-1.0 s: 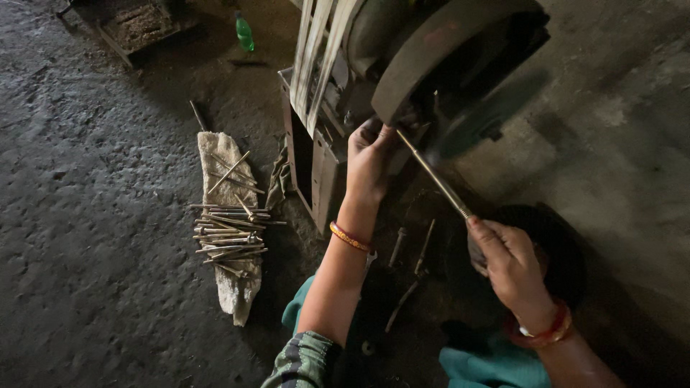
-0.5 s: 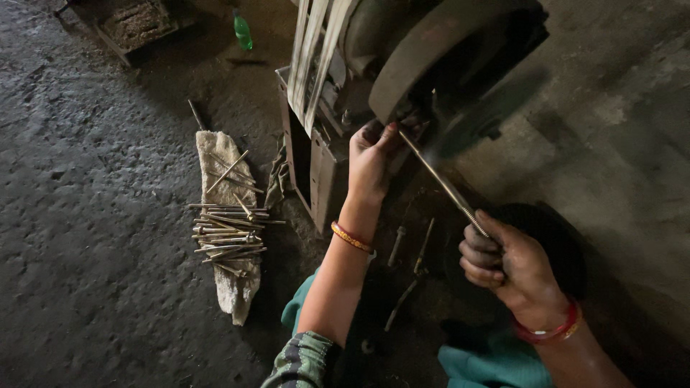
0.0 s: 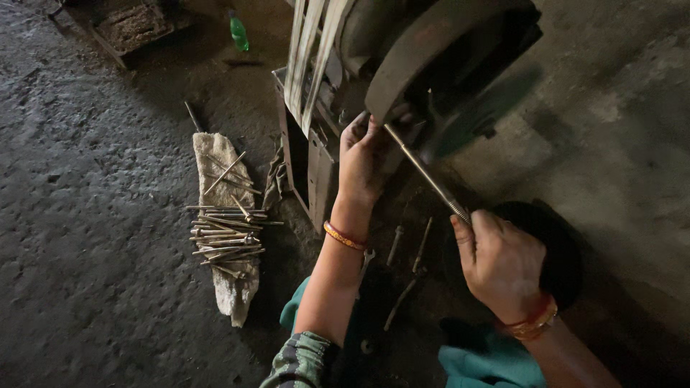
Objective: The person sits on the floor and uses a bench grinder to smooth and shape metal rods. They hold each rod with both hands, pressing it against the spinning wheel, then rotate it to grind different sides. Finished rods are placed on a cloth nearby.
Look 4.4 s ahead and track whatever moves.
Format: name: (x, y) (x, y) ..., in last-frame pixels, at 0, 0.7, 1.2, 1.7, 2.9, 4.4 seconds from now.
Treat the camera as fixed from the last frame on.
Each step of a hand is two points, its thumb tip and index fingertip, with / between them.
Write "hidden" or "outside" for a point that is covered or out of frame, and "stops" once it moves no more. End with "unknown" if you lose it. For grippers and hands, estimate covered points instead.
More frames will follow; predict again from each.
long shiny metal rod: (428, 175) (431, 173) (419, 165) (412, 153) (392, 140) (391, 139)
left hand: (374, 114)/(391, 105) (380, 119)/(387, 112) (369, 114)/(377, 105) (364, 109)/(374, 103) (345, 105)/(354, 102) (344, 105)/(355, 106)
right hand: (455, 220)/(474, 239) (479, 201)/(491, 238) (458, 213)/(470, 246) (456, 205)/(465, 236) (441, 185)/(447, 214) (452, 172)/(466, 203)

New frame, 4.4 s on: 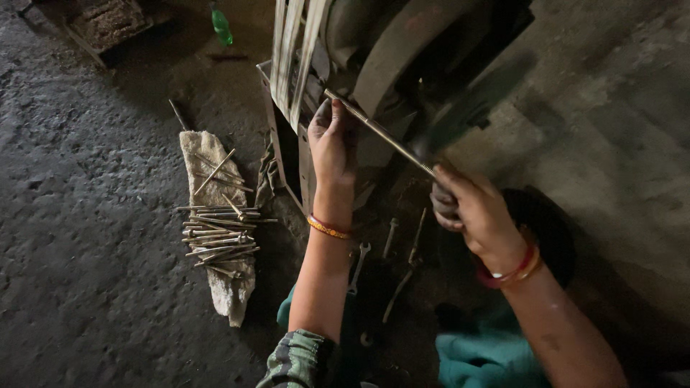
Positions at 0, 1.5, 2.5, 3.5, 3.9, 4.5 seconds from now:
long shiny metal rod: (383, 135) (383, 134) (386, 139) (393, 139) (396, 142) (408, 149)
left hand: (334, 101)/(346, 102) (337, 100)/(347, 101) (335, 102)/(346, 100) (343, 103)/(351, 105) (351, 106)/(360, 105) (365, 109)/(374, 107)
right hand: (445, 166)/(459, 197) (444, 163)/(457, 192) (429, 183)/(447, 190) (453, 159)/(465, 194) (454, 174)/(461, 209) (464, 184)/(473, 220)

